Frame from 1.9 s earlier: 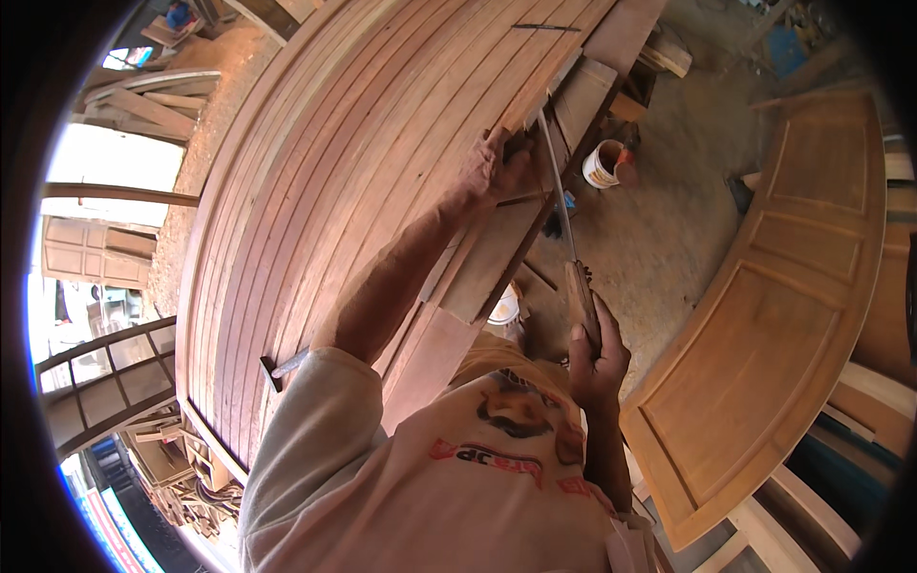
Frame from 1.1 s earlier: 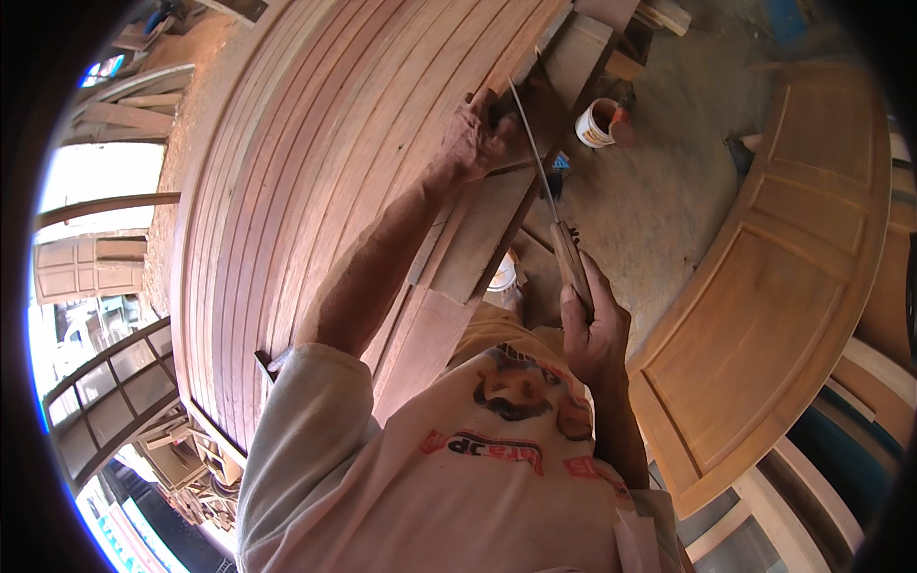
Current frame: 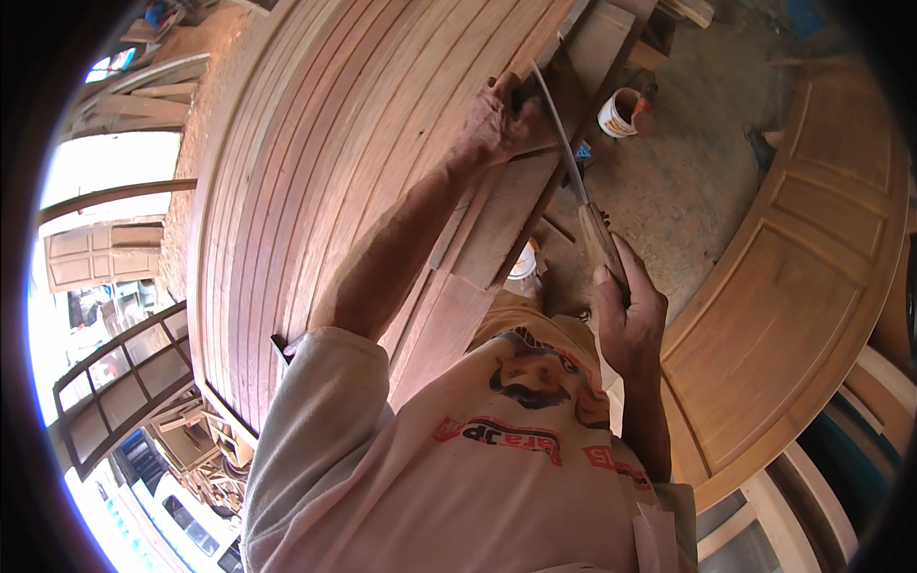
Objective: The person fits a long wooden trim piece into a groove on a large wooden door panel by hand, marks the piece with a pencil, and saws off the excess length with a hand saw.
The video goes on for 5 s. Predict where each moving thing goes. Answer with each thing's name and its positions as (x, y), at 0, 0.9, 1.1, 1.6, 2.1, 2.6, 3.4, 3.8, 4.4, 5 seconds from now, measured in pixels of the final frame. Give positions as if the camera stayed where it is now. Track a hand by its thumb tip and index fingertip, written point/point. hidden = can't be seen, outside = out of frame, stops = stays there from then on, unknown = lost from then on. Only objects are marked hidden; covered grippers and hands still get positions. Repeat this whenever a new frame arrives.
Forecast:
hand saw with wooden handle: (579, 186) (573, 166) (567, 144) (563, 133) (567, 147) (557, 123) (557, 119) (558, 116) (554, 110) (582, 180)
right hand: (605, 269)/(613, 234) (596, 241)/(607, 209) (590, 226)/(598, 196) (579, 205)/(592, 181) (590, 212)/(597, 187) (582, 194)/(589, 169) (578, 180)/(585, 162) (575, 177)/(587, 157) (579, 184)/(585, 160) (601, 233)/(608, 205)

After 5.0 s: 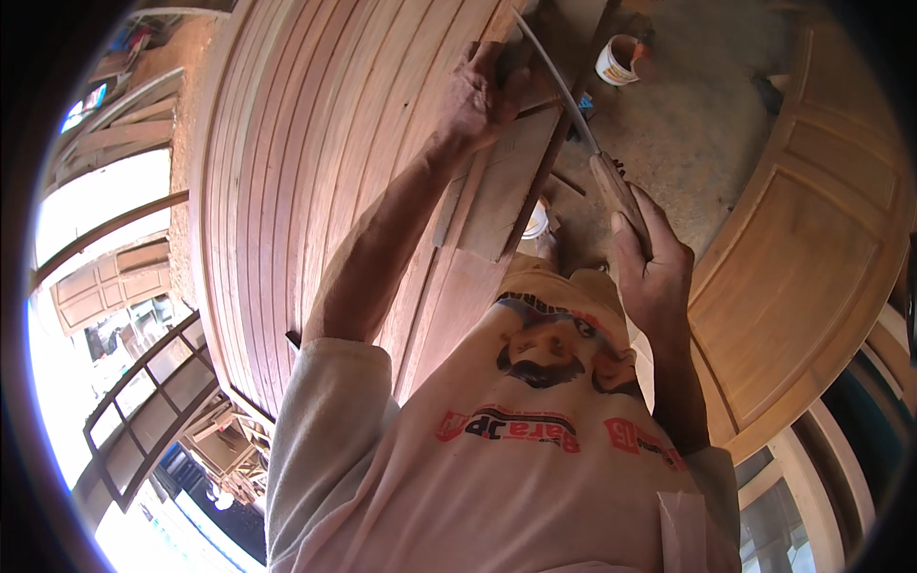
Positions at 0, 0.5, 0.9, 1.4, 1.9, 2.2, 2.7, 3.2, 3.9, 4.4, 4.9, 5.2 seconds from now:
hand saw with wooden handle: (587, 136) (577, 119) (589, 144) (566, 98) (539, 50) (587, 147) (573, 122) (626, 116) (607, 77) (550, 72) (561, 46) (561, 46)
long thin wooden trim strip: (484, 79) (488, 72) (488, 74) (485, 72) (485, 69) (488, 79) (483, 71) (483, 77) (482, 139) (370, 158) (391, 92) (492, 155)
left hand: (524, 73)/(504, 51) (527, 72)/(507, 48) (521, 72)/(505, 50) (524, 74)/(509, 53) (524, 68)/(509, 48) (524, 70)/(509, 47) (523, 72)/(506, 47) (520, 69)/(500, 46) (441, 279)/(420, 265) (354, 303)/(349, 287) (368, 232)/(362, 213) (639, 98)/(625, 64)
right hand: (614, 193)/(618, 161) (610, 186)/(620, 159) (612, 198)/(616, 166) (597, 177)/(603, 155) (574, 128)/(580, 113) (612, 199)/(613, 170) (610, 189)/(614, 165) (638, 214)/(654, 178) (586, 184)/(621, 132) (459, 183)/(467, 118) (543, 79)/(555, 6) (728, 53)/outside

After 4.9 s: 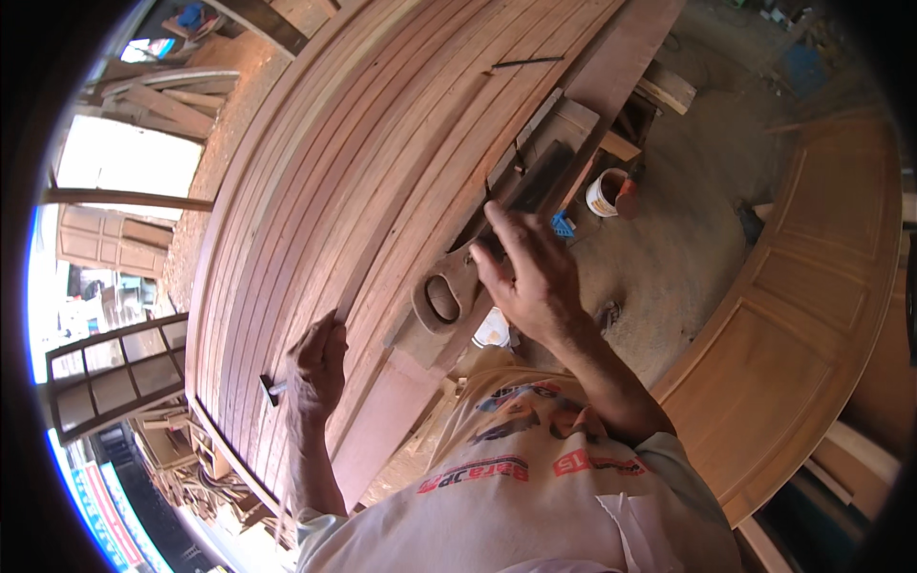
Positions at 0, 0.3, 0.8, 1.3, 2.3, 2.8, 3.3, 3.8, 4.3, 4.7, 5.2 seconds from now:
long thin wooden trim strip: (380, 229) (419, 317) (587, 102) (669, 33) outside outside outside outside outside outside outside
left hand: (341, 332)/(340, 316) (538, 283)/(535, 254) (715, 189)/(718, 173) (735, 143)/(728, 126) (621, 5)/(612, 3) (622, 9)/(614, 9) (628, 15)/(625, 13) (618, 15)/(623, 17) (620, 10)/(623, 12) outside outside
right hand: (477, 256)/(492, 203) (650, 227)/(665, 175) (765, 255)/(776, 251) (776, 171)/(779, 179) outside outside outside outside outside outside outside

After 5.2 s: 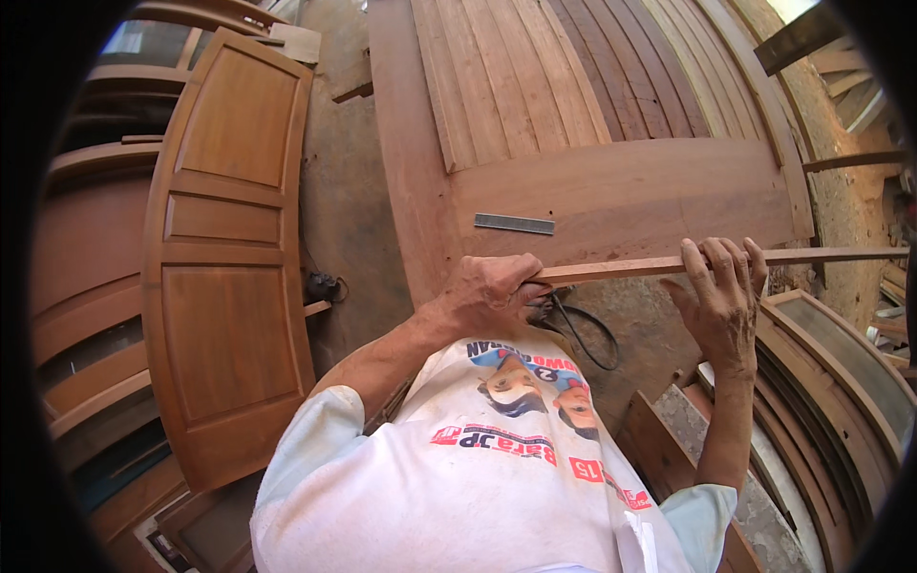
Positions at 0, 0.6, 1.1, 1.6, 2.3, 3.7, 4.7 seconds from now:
long thin wooden trim strip: (759, 258) (670, 234) (678, 176) (648, 152) (632, 149) (619, 147) (629, 155)
left hand: (545, 295)/(532, 280) (469, 134)/(441, 124) (446, 132)/(428, 136) (445, 137)/(427, 142) (453, 128)/(436, 134) (448, 129)/(429, 133) (476, 194)/(451, 154)
right hand: (670, 282)/(691, 240) (675, 242)/(687, 222) (677, 183)/(692, 178) (656, 158)/(670, 156) (636, 153)/(652, 148) (624, 150)/(631, 142) (640, 155)/(637, 147)

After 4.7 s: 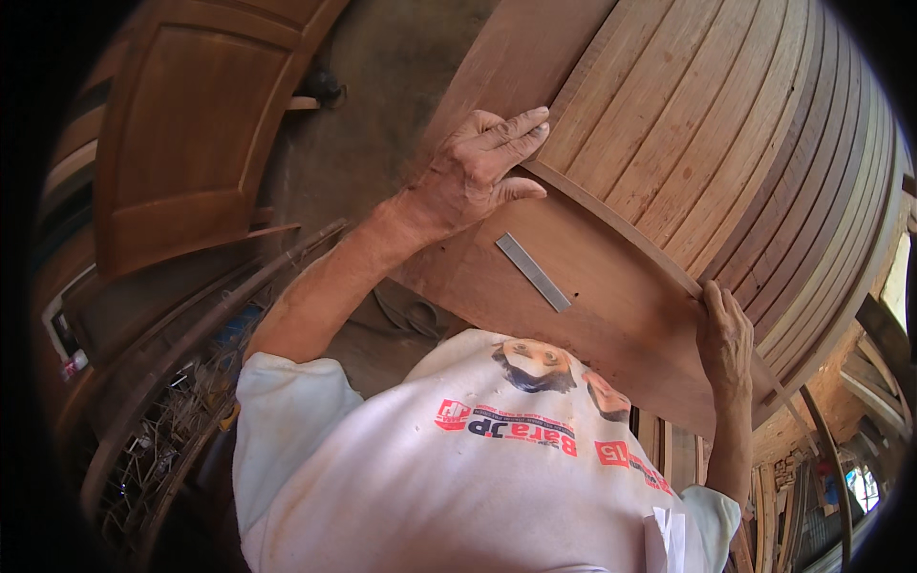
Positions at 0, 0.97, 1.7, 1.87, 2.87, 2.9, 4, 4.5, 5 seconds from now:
long thin wooden trim strip: (693, 288) (730, 314) (693, 280) (693, 282) (699, 275) (700, 276) (735, 318) (726, 289) (757, 330)
left hand: (532, 193)/(548, 129) (517, 166)/(530, 119) (534, 185)/(546, 148) (531, 184)/(545, 151) (497, 123)/(521, 104) (495, 118)/(517, 101) (627, 241)/(638, 213) (593, 199)/(584, 175) (591, 172)/(568, 156)
right hand: (699, 299)/(705, 293) (684, 294)/(690, 279) (694, 291)/(705, 283) (692, 291)/(704, 283) (705, 290)/(712, 287) (705, 291)/(712, 286) (679, 271)/(684, 265) (761, 345)/(777, 344) (771, 368)/(789, 372)

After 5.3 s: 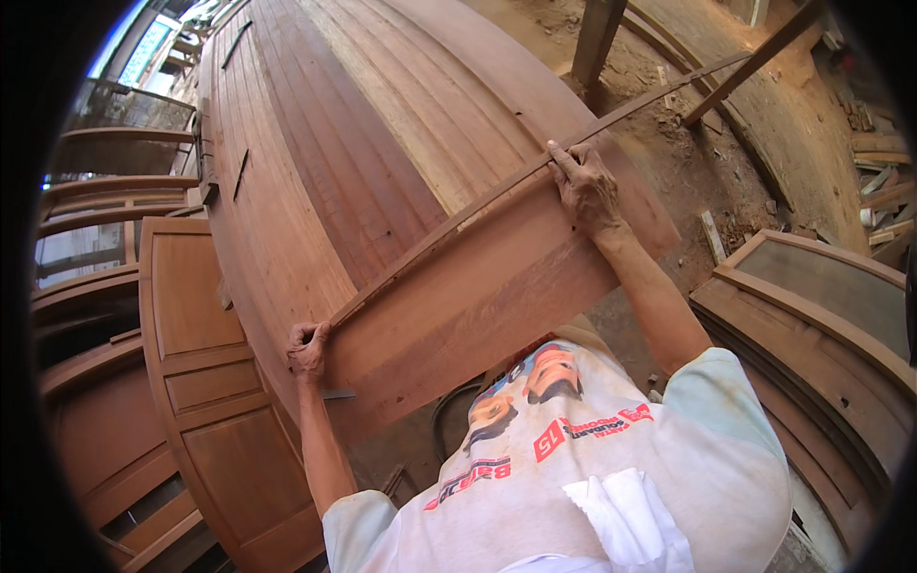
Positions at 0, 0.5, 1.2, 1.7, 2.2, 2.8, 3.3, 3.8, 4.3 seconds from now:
long thin wooden trim strip: (494, 195) (499, 180) (533, 165) (539, 170) stops
long thin wooden trim strip: (451, 60) (451, 60) (481, 58) (482, 62) (487, 65) (485, 67) (447, 40) (538, 59) (535, 60)
left hand: (324, 324)/(319, 331) (335, 291)/(329, 286) (503, 194)/(489, 185) (509, 196)/(497, 185) (511, 198)/(501, 186) stops
right hand: (551, 167)/(549, 143) (546, 163)/(544, 139) (555, 201)/(568, 187) (558, 198)/(575, 194) (559, 197)/(576, 196) (562, 197)/(577, 194) (573, 205)/(580, 187) (610, 172)/(618, 158) (607, 167)/(616, 155)

